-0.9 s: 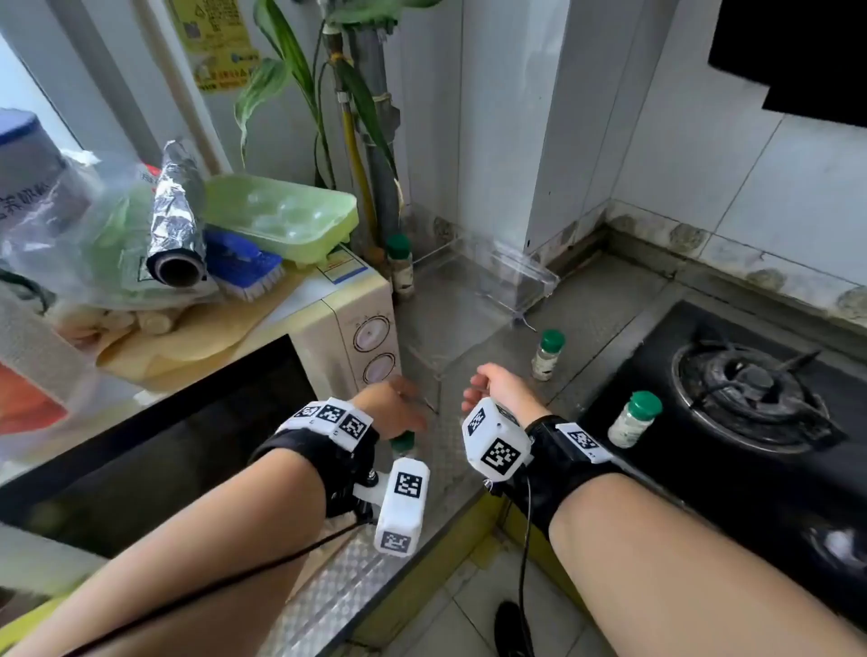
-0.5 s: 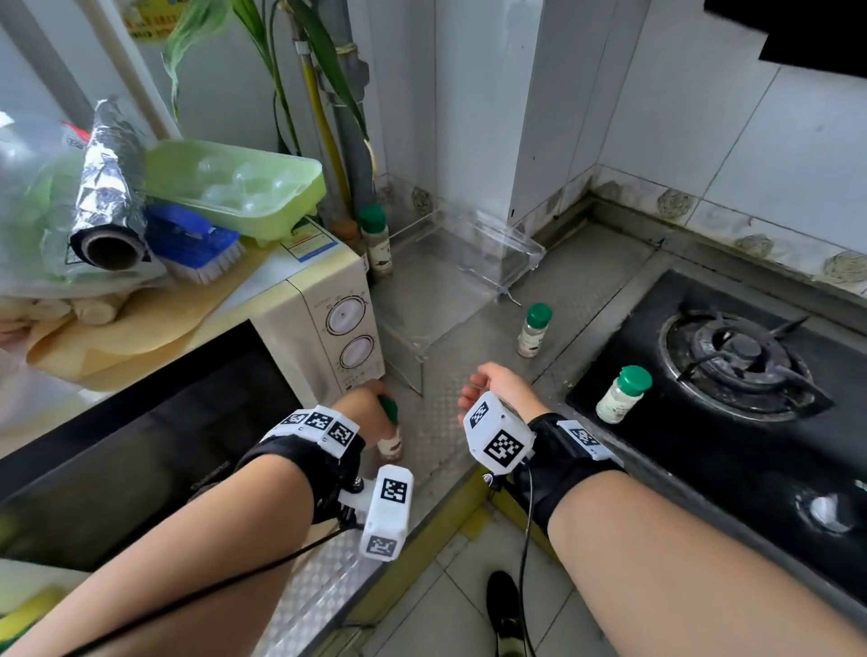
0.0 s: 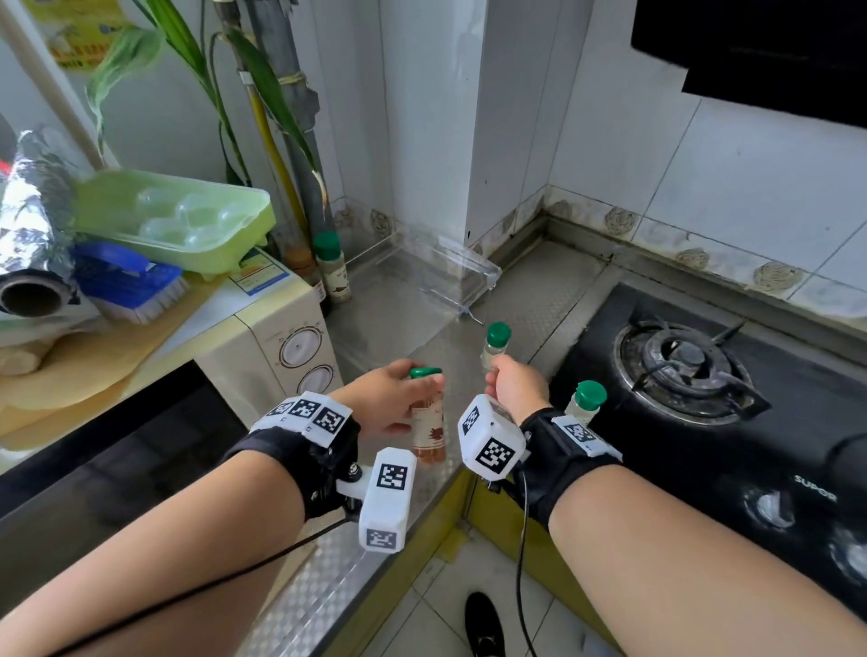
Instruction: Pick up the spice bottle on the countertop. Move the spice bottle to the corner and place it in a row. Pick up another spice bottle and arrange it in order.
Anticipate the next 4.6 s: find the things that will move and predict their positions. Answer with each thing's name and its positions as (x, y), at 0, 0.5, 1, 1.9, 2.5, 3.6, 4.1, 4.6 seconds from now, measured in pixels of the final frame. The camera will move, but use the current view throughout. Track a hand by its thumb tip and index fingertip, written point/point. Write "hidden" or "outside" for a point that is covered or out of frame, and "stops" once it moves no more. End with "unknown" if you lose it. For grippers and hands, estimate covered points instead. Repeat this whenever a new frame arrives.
green-capped bottle of reddish spice: (427, 413) (485, 390) (477, 343) (362, 240) (345, 250) (382, 236) (385, 238) (391, 209)
green-capped bottle of pale spice: (584, 405) (583, 405) (561, 328) (398, 206) (370, 223) (436, 173) stops
green-capped spice bottle with white label: (494, 347) (494, 347) (494, 347) (494, 347) (494, 347) (497, 344) (498, 338) (451, 258)
left hand: (442, 378)/(433, 381) (506, 347)/(491, 359) (496, 302)/(494, 313) (375, 207)/(350, 208) (356, 228)/(327, 221) (388, 230)/(372, 217) (397, 227)/(369, 215) (466, 243)/(448, 215)
right hand: (494, 362)/(485, 371) (568, 403)/(604, 381) (556, 293)/(554, 312) (373, 231)/(366, 213) (346, 252)/(340, 232) (492, 331)/(488, 318) (495, 329)/(490, 322) (436, 217)/(447, 228)

